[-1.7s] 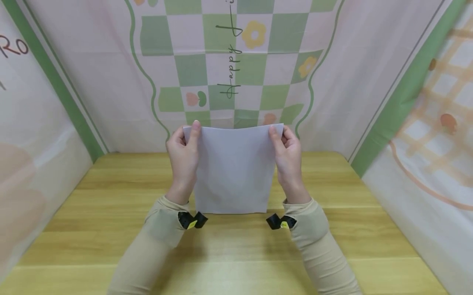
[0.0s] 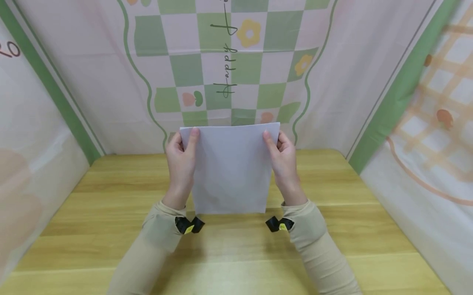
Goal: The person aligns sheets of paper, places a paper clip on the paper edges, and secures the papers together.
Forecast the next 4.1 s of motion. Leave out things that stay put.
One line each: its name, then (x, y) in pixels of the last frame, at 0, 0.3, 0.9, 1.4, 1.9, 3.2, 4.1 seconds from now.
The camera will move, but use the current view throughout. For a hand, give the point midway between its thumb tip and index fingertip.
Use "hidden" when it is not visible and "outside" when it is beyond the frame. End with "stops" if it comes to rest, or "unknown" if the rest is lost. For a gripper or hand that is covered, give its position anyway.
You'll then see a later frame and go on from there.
left hand: (207, 132) (209, 137) (211, 143) (210, 142) (210, 140) (212, 155) (211, 160)
right hand: (275, 131) (273, 137) (271, 143) (271, 142) (272, 141) (266, 158) (266, 162)

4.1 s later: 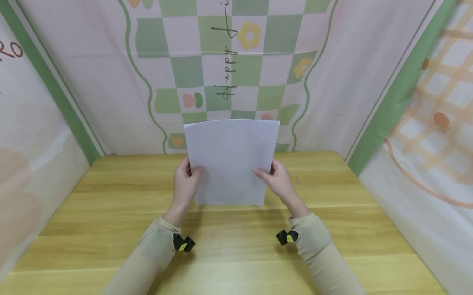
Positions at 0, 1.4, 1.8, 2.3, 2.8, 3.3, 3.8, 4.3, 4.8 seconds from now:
left hand: (211, 161) (206, 156) (204, 145) (202, 136) stops
right hand: (265, 163) (267, 164) (266, 164) (268, 163) (271, 165) (275, 172) (277, 179) (280, 182) (289, 179)

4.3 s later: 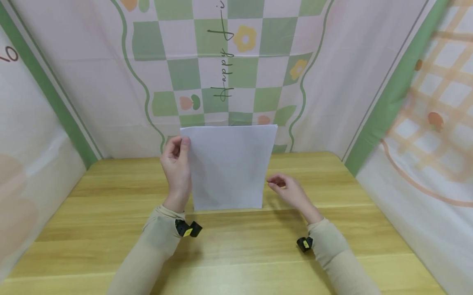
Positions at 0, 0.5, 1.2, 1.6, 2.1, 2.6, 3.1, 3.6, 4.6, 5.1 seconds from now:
right hand: (278, 183) (287, 180) (296, 178) (300, 177) (303, 176) stops

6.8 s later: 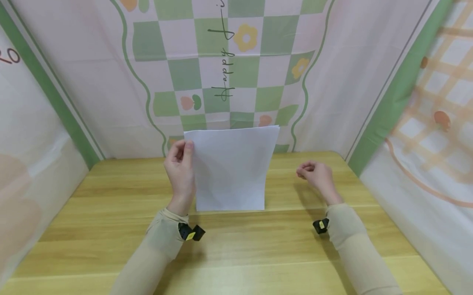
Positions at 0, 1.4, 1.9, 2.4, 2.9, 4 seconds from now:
small pink paper clip: (297, 174) (292, 165) (290, 163) (285, 159) (278, 155) (256, 144)
right hand: (309, 169) (302, 159) (300, 157) (296, 154) (290, 152) (267, 139)

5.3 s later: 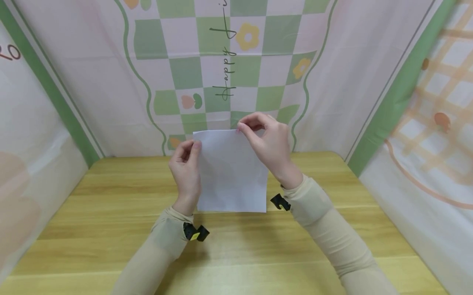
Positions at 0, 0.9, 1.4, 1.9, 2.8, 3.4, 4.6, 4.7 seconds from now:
small pink paper clip: (238, 129) (221, 124) (217, 125) (216, 128) stops
right hand: (249, 124) (233, 117) (229, 119) (227, 121) (227, 123) (226, 125) stops

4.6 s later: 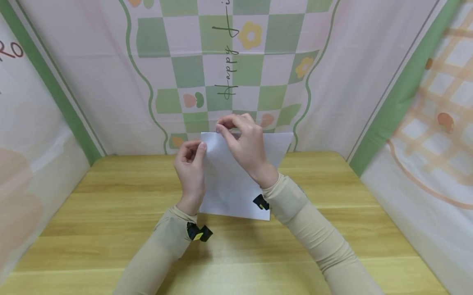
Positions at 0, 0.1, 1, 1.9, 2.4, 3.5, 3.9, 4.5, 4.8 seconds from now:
stack of white paper sheets: (239, 175) (239, 175) (239, 177) (240, 181) (241, 182) stops

